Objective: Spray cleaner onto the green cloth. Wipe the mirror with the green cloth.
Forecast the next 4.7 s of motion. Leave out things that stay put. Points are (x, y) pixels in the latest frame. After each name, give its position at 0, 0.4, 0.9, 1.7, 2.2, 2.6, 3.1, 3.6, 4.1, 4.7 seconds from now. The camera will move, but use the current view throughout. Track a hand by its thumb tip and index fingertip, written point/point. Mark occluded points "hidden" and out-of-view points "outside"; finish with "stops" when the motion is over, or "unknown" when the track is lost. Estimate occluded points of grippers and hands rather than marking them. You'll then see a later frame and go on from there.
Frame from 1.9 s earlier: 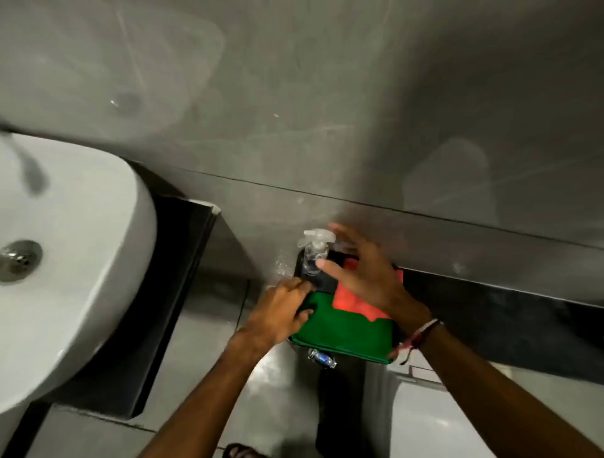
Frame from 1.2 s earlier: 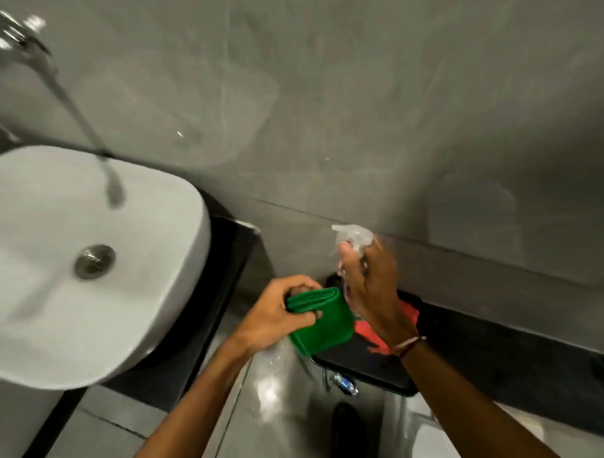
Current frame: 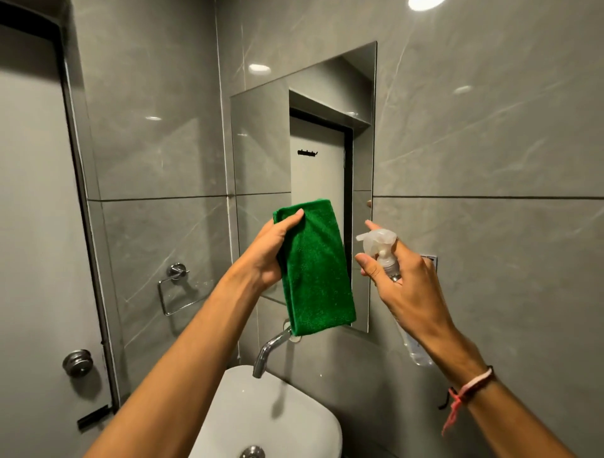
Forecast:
green cloth: (316, 267) (344, 285) (381, 374) outside (377, 374) (307, 257) (287, 142) (379, 83) (254, 163) (266, 235)
clear spray bottle: (400, 300) (425, 359) outside outside outside hidden hidden hidden hidden hidden
left hand: (308, 215)/(315, 220) (333, 233)/(340, 239) (371, 323)/(378, 325) (402, 420)/(408, 416) (374, 318)/(378, 316) (282, 252)/(313, 246) (287, 140)/(269, 126) (378, 89)/(374, 58) (249, 163)/(237, 157) (264, 231)/(254, 227)
right hand: (363, 255)/(368, 219) (386, 313)/(385, 279) outside outside (386, 345)/(380, 334) (309, 225)/(322, 226) (385, 174)/(401, 130) (409, 124)/(413, 83) (385, 111)/(393, 67) (379, 124)/(387, 83)

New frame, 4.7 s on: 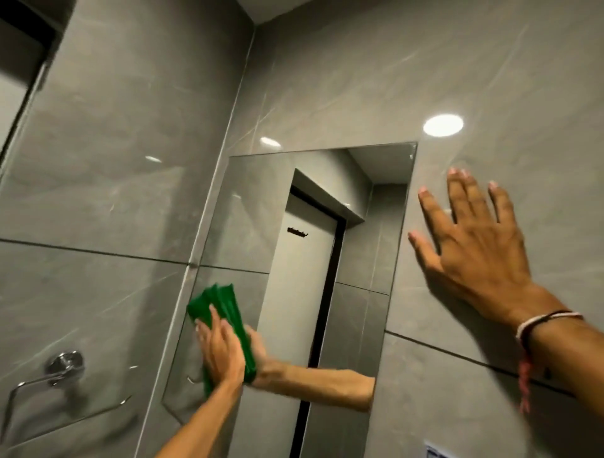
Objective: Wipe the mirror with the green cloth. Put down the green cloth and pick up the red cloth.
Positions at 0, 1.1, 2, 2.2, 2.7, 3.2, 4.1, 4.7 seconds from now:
green cloth: (224, 330) (250, 346) outside (371, 443) (472, 456) hidden hidden hidden
left hand: (223, 321)/(212, 309) (264, 340)/(246, 320) outside/(360, 450) outside/(365, 417) outside/(402, 439) outside outside outside
right hand: (418, 228)/(435, 180) (434, 259)/(457, 206) (400, 361)/(402, 341) (384, 429)/(384, 373) (528, 416)/(518, 408) unknown

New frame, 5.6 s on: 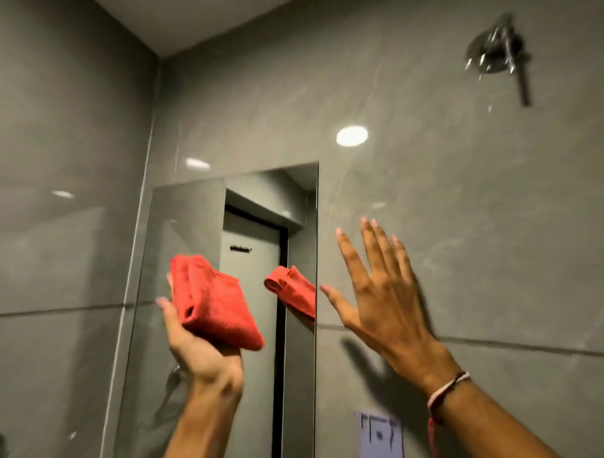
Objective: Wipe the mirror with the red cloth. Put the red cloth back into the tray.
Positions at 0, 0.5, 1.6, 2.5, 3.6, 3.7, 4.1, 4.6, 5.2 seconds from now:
red cloth: (213, 302) (293, 171) (146, 395) (280, 168) (219, 365) (207, 416) (299, 396) (302, 401) outside
left hand: (156, 300)/(177, 263) (316, 169)/(310, 135) (147, 409)/(147, 416) (295, 178)/(290, 150) (234, 378)/(217, 352) (223, 415)/(198, 403) (329, 424)/(302, 381) (307, 444)/(257, 379) outside
right hand: (326, 287)/(345, 230) (342, 205)/(354, 159) (328, 199)/(343, 158) (339, 192)/(346, 158) (339, 190)/(351, 171) (339, 197)/(354, 195) (338, 340)/(338, 330) (321, 403)/(328, 391) outside

